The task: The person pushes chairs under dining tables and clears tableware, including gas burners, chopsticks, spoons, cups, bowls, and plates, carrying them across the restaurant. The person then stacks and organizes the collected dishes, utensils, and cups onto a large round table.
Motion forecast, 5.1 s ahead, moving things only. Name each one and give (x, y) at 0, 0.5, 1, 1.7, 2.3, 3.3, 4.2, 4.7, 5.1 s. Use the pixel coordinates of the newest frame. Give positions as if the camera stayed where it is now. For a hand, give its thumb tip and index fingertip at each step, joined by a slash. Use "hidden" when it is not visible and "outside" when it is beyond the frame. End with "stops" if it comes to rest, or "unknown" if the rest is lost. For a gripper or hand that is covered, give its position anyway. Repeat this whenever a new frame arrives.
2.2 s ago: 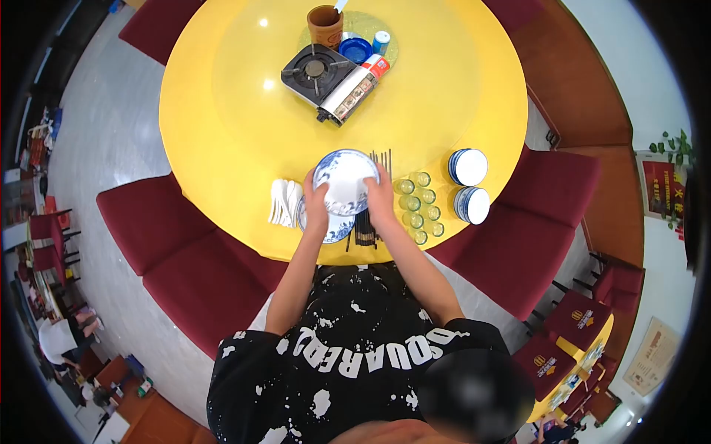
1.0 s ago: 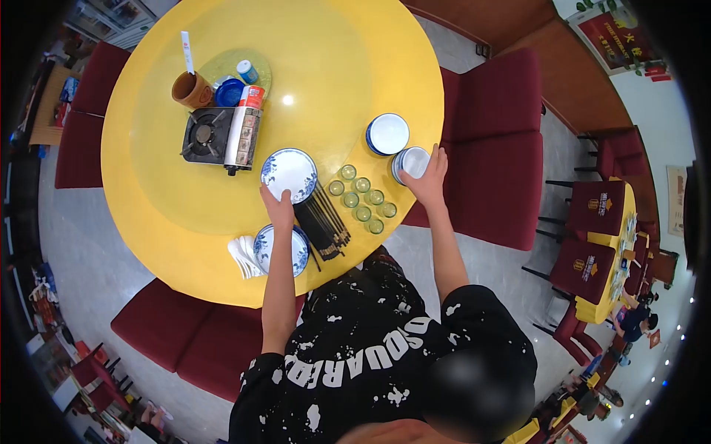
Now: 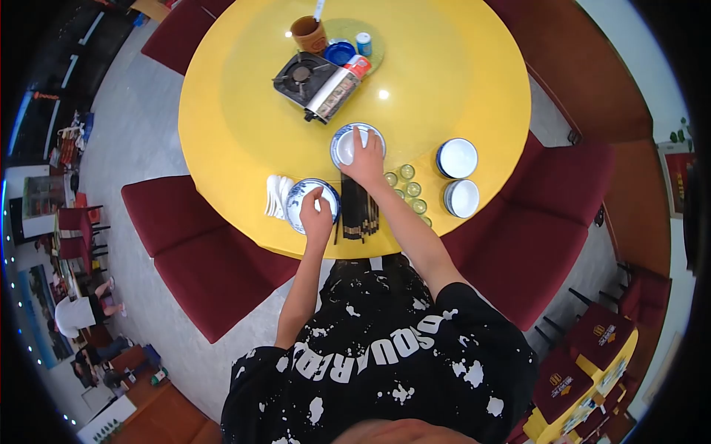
small clear glass cup: (407, 172) (399, 163) (389, 152) (354, 147) stops
white ceramic spoon: (271, 192) (271, 191) (260, 189) (330, 153) (336, 159) stops
pair of black chopsticks: hidden hidden hidden hidden (342, 202) (367, 200) (369, 229) (345, 204) (319, 157)
left hand: (321, 196)/(321, 188) (268, 210)/(259, 207) (263, 207)/(262, 210) (320, 173)/(317, 174) (331, 181)/(327, 170) (351, 231)/(354, 223) (372, 229)/(380, 233) (353, 203)/(360, 205) (354, 199)/(344, 190)
right hand: (343, 164)/(359, 128) (385, 160)/(402, 152) (379, 155)/(392, 141) (363, 166)/(373, 155) (367, 219)/(377, 208) (372, 220)/(378, 221) (378, 251)/(371, 252) (361, 224)/(356, 229) (350, 198)/(342, 198)

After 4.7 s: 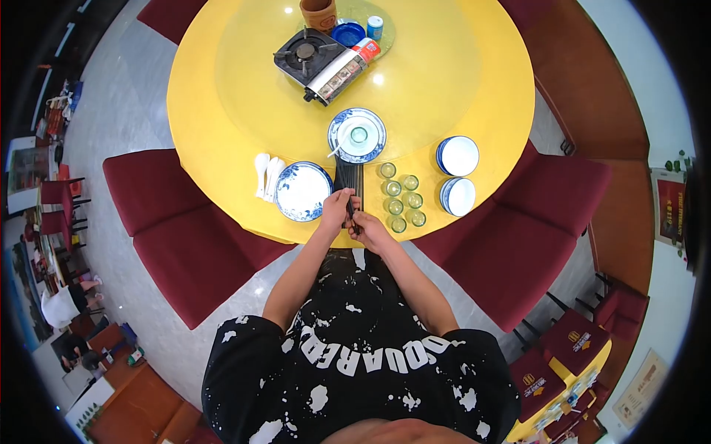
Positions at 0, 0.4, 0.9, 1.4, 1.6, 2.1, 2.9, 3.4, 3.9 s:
pair of black chopsticks: (352, 198) (326, 143) (317, 126) (309, 122) (309, 124) (308, 127) (330, 136) stops
round glass turntable: (348, 40) (348, 40) (348, 40) (348, 40) (348, 40) (348, 40) (345, 40) (329, 41) (324, 40)
left hand: (348, 191)/(354, 194) (348, 187)/(338, 176) (304, 185)/(307, 176) (289, 181)/(295, 174) (289, 187)/(294, 181) (265, 169)/(270, 163) (266, 149)/(266, 138) (260, 160)/(263, 154) (274, 159)/(273, 154)
right hand: (355, 214)/(348, 219) (345, 186)/(337, 186) (340, 170)/(338, 169) (342, 159)/(336, 163) (344, 160)/(338, 165) (340, 170)/(338, 170) (357, 206)/(353, 203) (344, 223)/(341, 219) (343, 230)/(339, 228)

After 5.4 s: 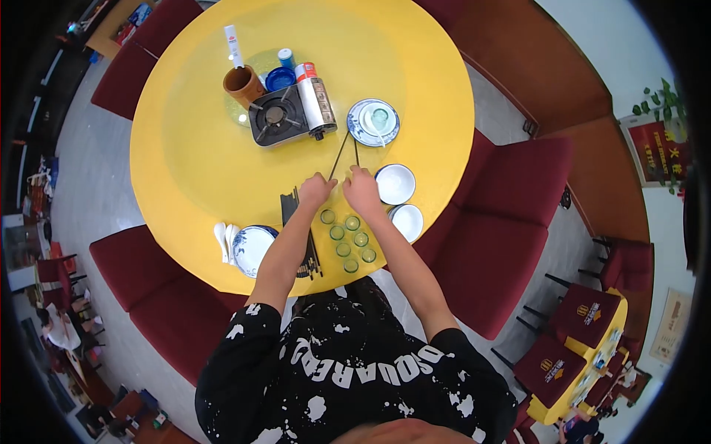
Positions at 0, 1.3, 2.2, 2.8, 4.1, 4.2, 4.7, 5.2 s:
blue and white patterned plate: (373, 122) (373, 122) (331, 172) (351, 145) (358, 130) stops
small white bowl with blue outside: (378, 120) (378, 120) (335, 173) (355, 144) (364, 129) stops
small clear glass cup: (379, 117) (379, 117) (338, 171) (357, 143) (366, 127) stops
white ceramic spoon: (379, 135) hidden (325, 188) (345, 158) (361, 145) stops
pair of black chopsticks: (347, 155) (289, 152) (304, 155) (330, 122) (338, 116) (338, 117) (343, 132) (350, 138)
left hand: (335, 183)/(321, 185) (312, 182)/(309, 179) (308, 188)/(309, 177) (331, 161)/(328, 150) (329, 183)/(327, 166) (328, 184)/(326, 167) (324, 184)/(321, 166) (336, 173)/(331, 146)
right hand: (352, 179)/(357, 170) (322, 183)/(325, 179) (357, 184)/(357, 182) (373, 164)/(379, 161) (367, 156)/(364, 156) (368, 158)/(365, 158) (374, 172)/(371, 172) (375, 169)/(372, 170)

